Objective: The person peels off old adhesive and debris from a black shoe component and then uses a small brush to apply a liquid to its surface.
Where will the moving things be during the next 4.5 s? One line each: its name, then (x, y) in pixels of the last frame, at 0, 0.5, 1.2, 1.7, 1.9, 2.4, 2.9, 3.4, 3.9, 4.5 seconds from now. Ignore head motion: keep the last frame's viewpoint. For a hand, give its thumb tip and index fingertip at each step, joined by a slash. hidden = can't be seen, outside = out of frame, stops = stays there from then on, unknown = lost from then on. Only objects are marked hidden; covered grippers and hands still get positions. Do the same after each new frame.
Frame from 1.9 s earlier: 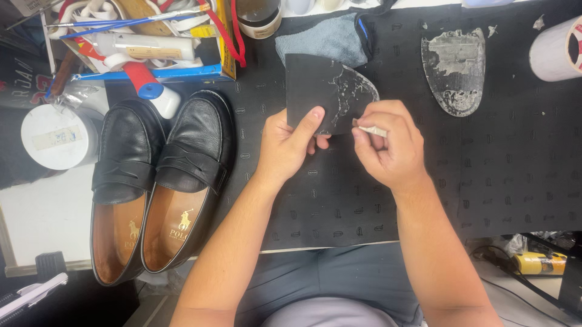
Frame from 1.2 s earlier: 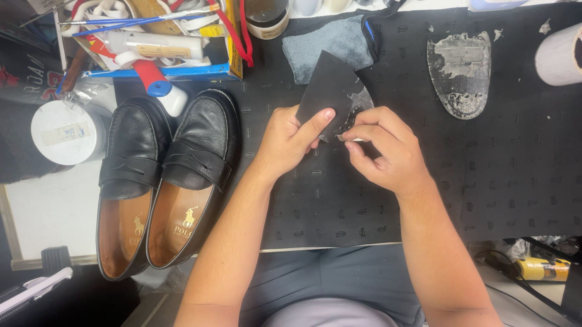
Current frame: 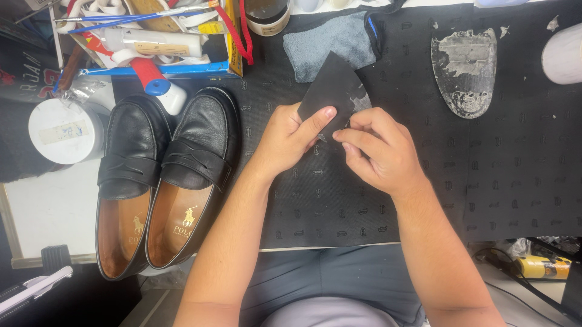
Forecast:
black rubber half-sole piece: (335, 98) (335, 100) (335, 99) (334, 99) (319, 101) (222, 177) (201, 204) (337, 211) (379, 266) (379, 239)
small white-handled tool: hidden (355, 140) (352, 141) (348, 142) (330, 146) (252, 217) hidden hidden hidden hidden
left hand: (330, 110)/(325, 132) (332, 111)/(328, 132) (334, 110)/(328, 131) (329, 108)/(327, 129) (313, 116)/(313, 130) (224, 194)/(229, 208) (206, 228)/(216, 217) (331, 263)/(296, 243) (376, 271)/(382, 240) (364, 220)/(364, 222)
right hand: (346, 143)/(339, 135) (347, 141)/(342, 134) (347, 145)/(342, 135) (345, 142)/(339, 135) (330, 146)/(323, 140) (251, 220)/(242, 215) (262, 186)/(258, 163) (394, 221)/(377, 206) (420, 224)/(396, 219) (388, 205)/(371, 191)

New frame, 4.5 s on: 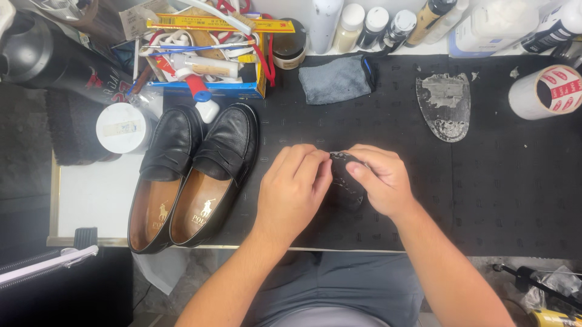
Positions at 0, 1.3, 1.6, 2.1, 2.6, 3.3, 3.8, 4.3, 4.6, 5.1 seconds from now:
black rubber half-sole piece: (341, 184) (327, 169) (325, 164) (326, 165) (323, 167) (321, 168) (322, 170) (323, 171) (322, 170) (330, 157)
left hand: (327, 163)/(323, 156) (310, 146)/(306, 138) (303, 142)/(296, 130) (315, 141)/(312, 134) (308, 136)/(304, 131) (310, 142)/(308, 133) (310, 140)/(307, 135) (309, 137)/(305, 130) (279, 123)/(278, 125) (321, 141)/(314, 135)
right hand: (351, 166)/(339, 157) (331, 148)/(324, 146) (334, 139)/(327, 139) (332, 141)/(326, 138) (326, 143)/(322, 140) (326, 144)/(322, 142) (326, 145)/(322, 144) (326, 143)/(321, 144) (328, 144)/(324, 147) (333, 136)/(326, 127)

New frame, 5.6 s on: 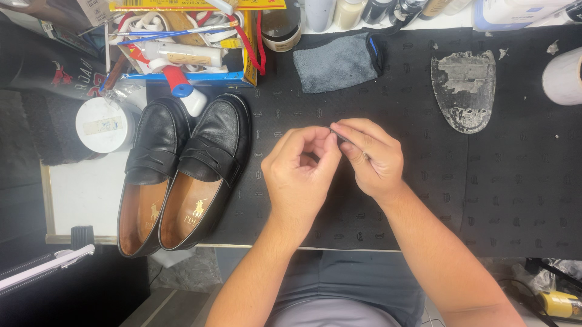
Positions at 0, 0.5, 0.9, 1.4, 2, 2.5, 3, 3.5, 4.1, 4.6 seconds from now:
black rubber half-sole piece: (343, 153) (348, 157) (279, 131) (316, 126) (297, 118) (283, 127) (280, 130) (285, 141) (298, 117) (303, 115)
small white-handled tool: (366, 155) (364, 152) (361, 149) (365, 140) (355, 150) (362, 145) (360, 145) (358, 145) (363, 142) (369, 134)
left hand: (334, 139)/(326, 132) (331, 134)/(323, 135) (328, 132)/(322, 129) (331, 130)/(324, 126) (330, 130)/(324, 128) (336, 132)/(332, 125) (329, 136)/(322, 133) (333, 144)/(331, 140) (334, 129)/(329, 117) (339, 146)/(340, 139)
right hand: (339, 144)/(336, 125) (339, 148)/(329, 129) (341, 145)/(328, 126) (347, 131)/(332, 117) (334, 139)/(326, 117) (344, 137)/(333, 126) (341, 137)/(328, 126) (341, 138)/(337, 130) (348, 137)/(341, 128) (366, 112)/(353, 127)

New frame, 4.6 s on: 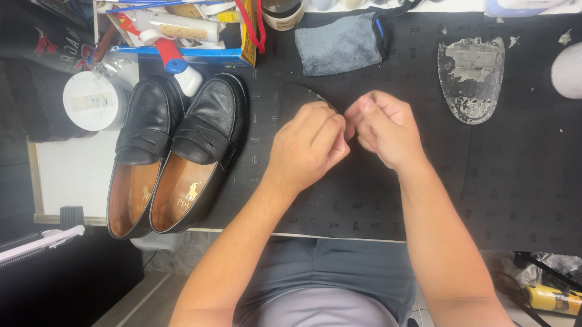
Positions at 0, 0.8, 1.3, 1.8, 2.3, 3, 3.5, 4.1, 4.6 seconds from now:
black rubber half-sole piece: (302, 100) (308, 99) (309, 101) (305, 103) (307, 104) (309, 111) (306, 110) (305, 113) (311, 111)
small white-handled tool: (369, 121) (378, 109) (376, 113) (370, 115) (367, 115) (375, 110) (374, 110) (374, 108) (379, 108)
left hand: (339, 133)/(340, 125) (341, 145)/(343, 134) (336, 149)/(337, 139) (338, 144)/(336, 138) (329, 155)/(328, 148) (335, 167)/(326, 159) (334, 157)/(330, 146) (336, 151)/(336, 136) (319, 149)/(312, 145)
right hand: (367, 99)/(353, 114) (347, 120)/(370, 116) (346, 120)/(368, 117) (341, 123)/(361, 121) (336, 122)/(357, 122) (342, 118)/(366, 115) (340, 120)/(366, 117) (340, 118)/(365, 113) (344, 115)/(371, 114)

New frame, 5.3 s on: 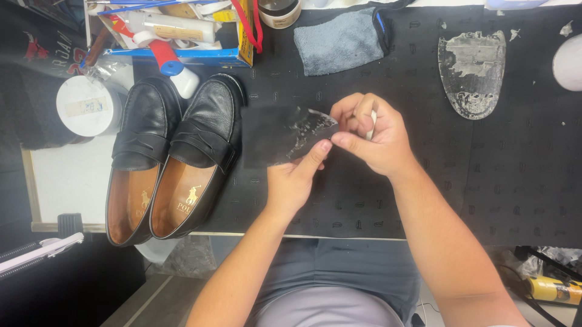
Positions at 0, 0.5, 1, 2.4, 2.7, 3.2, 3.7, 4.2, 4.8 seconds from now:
black rubber half-sole piece: (286, 134) (316, 160) (355, 129) (339, 131) stops
small white-handled tool: (373, 121) (380, 118) hidden (362, 114) (342, 114) hidden hidden hidden (349, 120)
left hand: (325, 145)/(326, 137) (299, 148)/(296, 122) (333, 119)/(326, 112) (325, 119)/(328, 111) (324, 118)/(328, 113) (321, 118)/(327, 112) (323, 119)/(327, 115) stops
right hand: (337, 138)/(367, 130) (346, 126)/(373, 125) (401, 112)/(391, 114) (335, 119)/(337, 106) (335, 118)/(339, 107) (333, 119)/(336, 108) (332, 120)/(327, 108) (331, 116)/(330, 108) (336, 124)/(337, 113)

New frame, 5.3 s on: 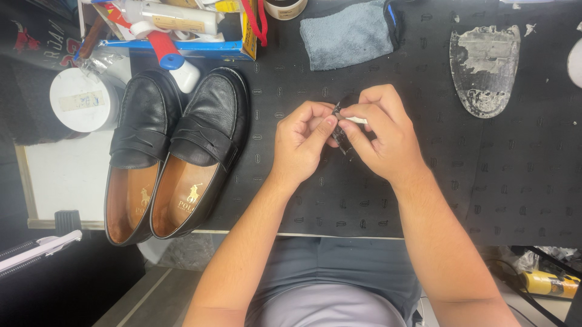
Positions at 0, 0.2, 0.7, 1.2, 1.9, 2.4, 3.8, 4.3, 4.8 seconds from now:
black rubber half-sole piece: (344, 136) (344, 136) (344, 137) (346, 139) (346, 139) (353, 141) (353, 150) (352, 150) (347, 146)
small white-handled tool: (356, 119) (357, 119) (355, 117) (353, 115) (354, 112) (367, 117) hidden (363, 120) (366, 118)
right hand: (342, 123)/(346, 112) (341, 120)/(346, 111) (342, 120)/(342, 110) (341, 117)/(342, 109) (344, 114)/(344, 106) (354, 120)/(354, 109) (350, 121)/(345, 113) (355, 125)/(352, 110) (356, 119)/(356, 108)

